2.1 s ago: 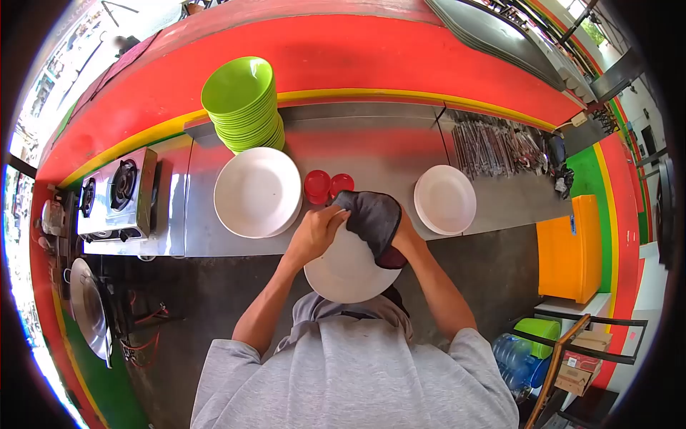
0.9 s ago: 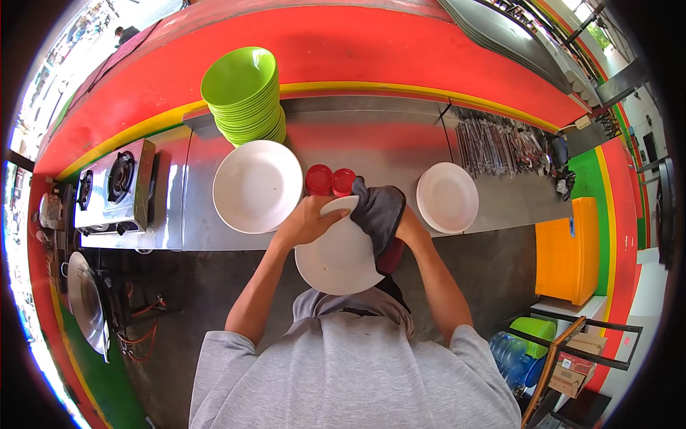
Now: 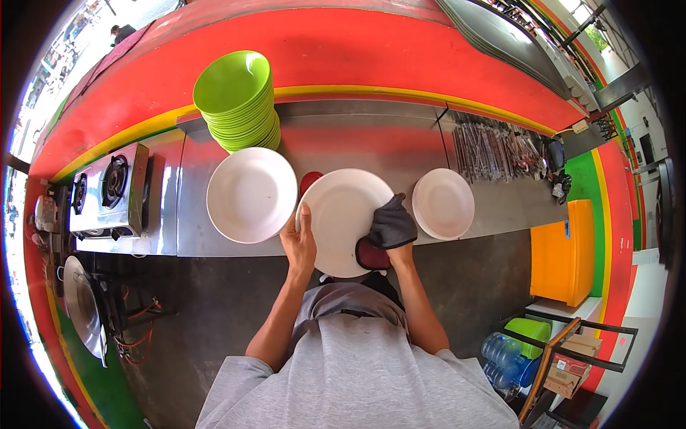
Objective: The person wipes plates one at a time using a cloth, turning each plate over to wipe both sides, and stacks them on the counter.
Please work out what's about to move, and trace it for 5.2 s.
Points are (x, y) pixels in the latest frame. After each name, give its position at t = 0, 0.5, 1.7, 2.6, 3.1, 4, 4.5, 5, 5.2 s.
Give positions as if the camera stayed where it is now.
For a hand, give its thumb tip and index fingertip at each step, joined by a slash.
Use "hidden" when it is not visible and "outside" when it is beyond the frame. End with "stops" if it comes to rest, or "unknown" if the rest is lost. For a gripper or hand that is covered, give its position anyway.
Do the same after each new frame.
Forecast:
white plate: (347, 222) (354, 243) (414, 209) (435, 212) (426, 210) (422, 207) (424, 216) (425, 210) (431, 216)
dark grey and maroon cloth: (389, 231) (396, 222) (444, 224) (416, 218) (428, 229) (432, 240) (431, 220) (425, 244) (427, 232)
left hand: (305, 204)/(313, 209) (342, 217)/(340, 208) (391, 212)/(389, 213) (404, 215)/(404, 209) (400, 219)/(402, 218) (387, 215)/(389, 207) (395, 226)/(397, 219) (394, 214)/(395, 208) (398, 214)/(402, 211)
right hand: (375, 231)/(377, 227) (384, 220)/(387, 205) (434, 221)/(439, 224) (415, 242)/(408, 226) (419, 250)/(414, 237) (422, 274)/(420, 266) (418, 230)/(412, 222) (415, 274)/(404, 261) (410, 257)/(401, 241)

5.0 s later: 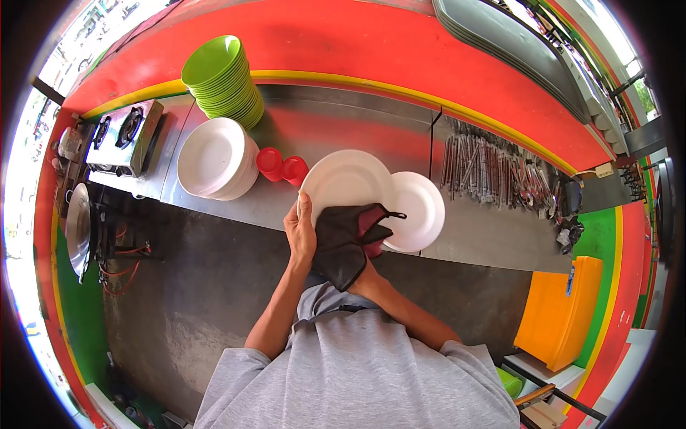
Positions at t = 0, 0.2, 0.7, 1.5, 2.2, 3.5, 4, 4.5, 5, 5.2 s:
white plate: (347, 201) (353, 210) (353, 220) (353, 215) (367, 208) (353, 231) (380, 238) (370, 222) (371, 237) (369, 236)
dark grey and maroon cloth: (347, 240) (349, 227) (371, 219) (374, 219) (356, 236) (455, 226) (434, 226) (424, 230) (377, 228) (388, 222)
left hand: (302, 194)/(316, 192) (307, 196)/(324, 197) (315, 207)/(320, 231) (309, 206)/(324, 209) (316, 202)/(334, 205) (305, 216)/(318, 215) (324, 216)/(338, 206) (324, 215)/(333, 233) (341, 214)/(342, 236) (334, 213)/(330, 238)
right hand: (326, 268)/(318, 251) (321, 248)/(317, 228) (354, 220)/(354, 207) (351, 230)/(352, 208) (329, 276)/(322, 260) (478, 231)/(469, 208) (425, 211)/(425, 212) (411, 232)/(418, 217) (349, 247)/(362, 219) (359, 232)/(373, 204)

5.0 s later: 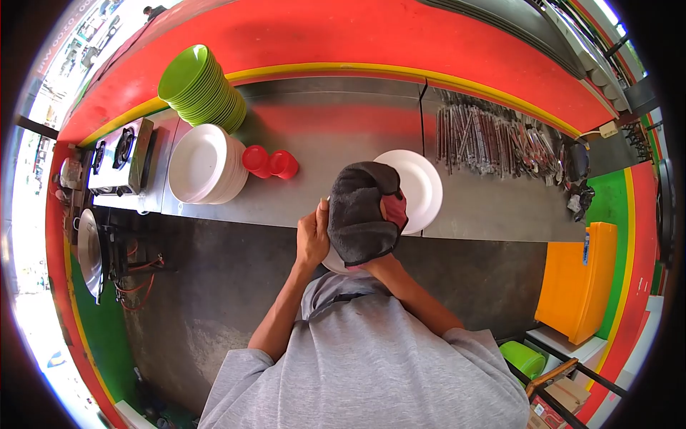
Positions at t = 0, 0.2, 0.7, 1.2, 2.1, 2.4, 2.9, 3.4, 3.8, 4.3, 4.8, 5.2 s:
white plate: (357, 222) (354, 221) (343, 208) (330, 182) (312, 169) (308, 161) (308, 181) (298, 179) (287, 166) (285, 173) (282, 175) (273, 176)
dark grey and maroon cloth: (363, 212) (374, 204) (388, 216) (348, 214) (358, 200) (339, 204) (321, 180) (339, 195) (321, 213) (289, 203) (280, 190) (285, 198)
left hand: (321, 202)/(328, 224) (313, 202)/(314, 228) (284, 196)/(308, 202) (276, 176)/(303, 177) (254, 159)/(281, 161) (254, 152)/(281, 150) (268, 155)/(270, 185) (248, 159)/(273, 165) (234, 158)/(263, 160) (242, 156)/(269, 172) (238, 159)/(248, 187) (236, 157)/(242, 188)
right hand: (337, 234)/(346, 204) (345, 219)/(355, 187) (363, 233)/(378, 205) (323, 257)/(323, 229) (337, 210)/(348, 187) (310, 239)/(313, 215) (297, 186)/(299, 164) (318, 204)/(330, 177) (285, 249)/(295, 226) (260, 232)/(262, 211) (258, 210)/(259, 187) (260, 200)/(272, 176)

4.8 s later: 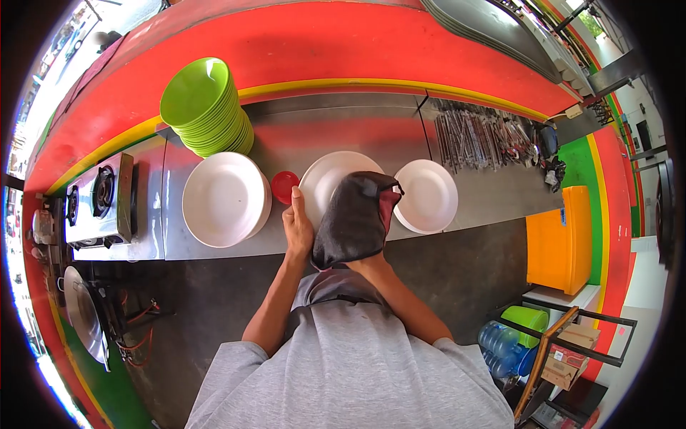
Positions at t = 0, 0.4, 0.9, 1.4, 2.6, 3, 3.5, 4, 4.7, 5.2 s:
white plate: (344, 202) (343, 205) (343, 211) (350, 205) (409, 228) (424, 208) (428, 199) stops
dark grey and maroon cloth: (355, 218) (353, 224) (366, 225) (403, 242) (453, 245) (461, 235) (465, 222) (464, 221) (480, 231) (358, 222)
left hand: (292, 191)/(304, 219) (297, 189)/(303, 221) (294, 194)/(303, 223) (284, 186)/(311, 187) (379, 200)/(385, 210) (397, 187)/(401, 193) (406, 183)/(400, 181) (404, 181)/(401, 175) (386, 186)/(384, 181) (250, 228)/(255, 210)
right hand: (331, 241)/(331, 217) (326, 230)/(332, 203) (352, 223)/(366, 198) (407, 229)/(405, 213) (450, 231)/(445, 227) (460, 221)/(455, 222) (462, 210)/(459, 210) (464, 207)/(460, 207) (465, 238)/(471, 212) (345, 234)/(332, 203)

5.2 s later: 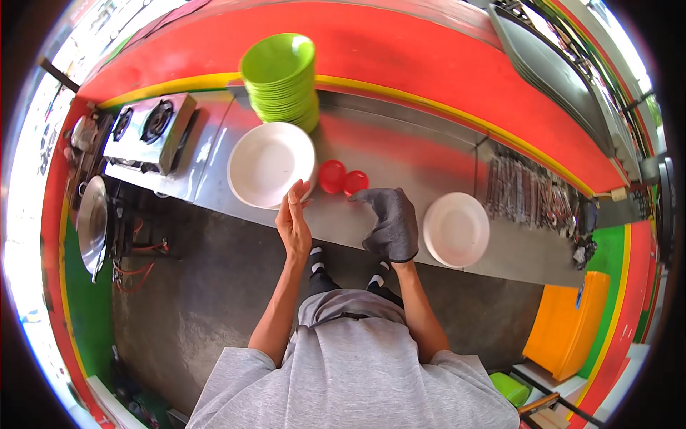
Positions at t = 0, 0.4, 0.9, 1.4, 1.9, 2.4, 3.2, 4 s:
white plate: (271, 164) (271, 164) (270, 164) (270, 166) (269, 166) (270, 166) (281, 156) (345, 182)
dark grey and maroon cloth: (390, 223) (306, 196) (304, 193) (306, 193) (308, 193) (311, 192) (322, 195) (377, 230)
left hand: (290, 194)/(299, 181) (220, 172)/(223, 162) (229, 160)/(228, 150) (227, 164)/(226, 153) (228, 164)/(226, 155) (230, 164)/(226, 154) (229, 148)/(237, 135) (292, 156)/(315, 159)
right hand: (375, 231)/(372, 197) (294, 186)/(302, 175) (298, 176)/(308, 161) (304, 172)/(310, 163) (308, 167)/(308, 160) (310, 167)/(310, 160) (333, 172)/(323, 158) (361, 223)/(383, 194)

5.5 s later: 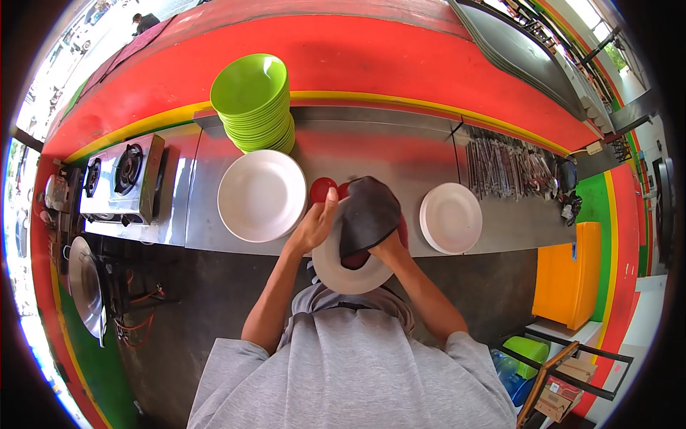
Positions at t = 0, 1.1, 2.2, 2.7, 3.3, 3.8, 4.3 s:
white plate: (354, 242) (362, 234) (357, 228) (349, 239) (349, 214) (353, 204) (350, 235)
dark grey and maroon cloth: (369, 218) (396, 210) (394, 225) (383, 215) (386, 219) (384, 225) (396, 219)
left hand: (336, 192)/(326, 224) (338, 202)/(339, 214) (321, 197)/(317, 223) (337, 201)/(332, 211) (305, 189)/(304, 215) (306, 193)/(314, 202) (344, 203)/(341, 193)
right hand: (352, 217)/(351, 197) (388, 196)/(390, 192) (390, 211)/(389, 207) (369, 204)/(374, 198) (382, 204)/(382, 203) (384, 212)/(383, 210) (383, 208)/(384, 199)

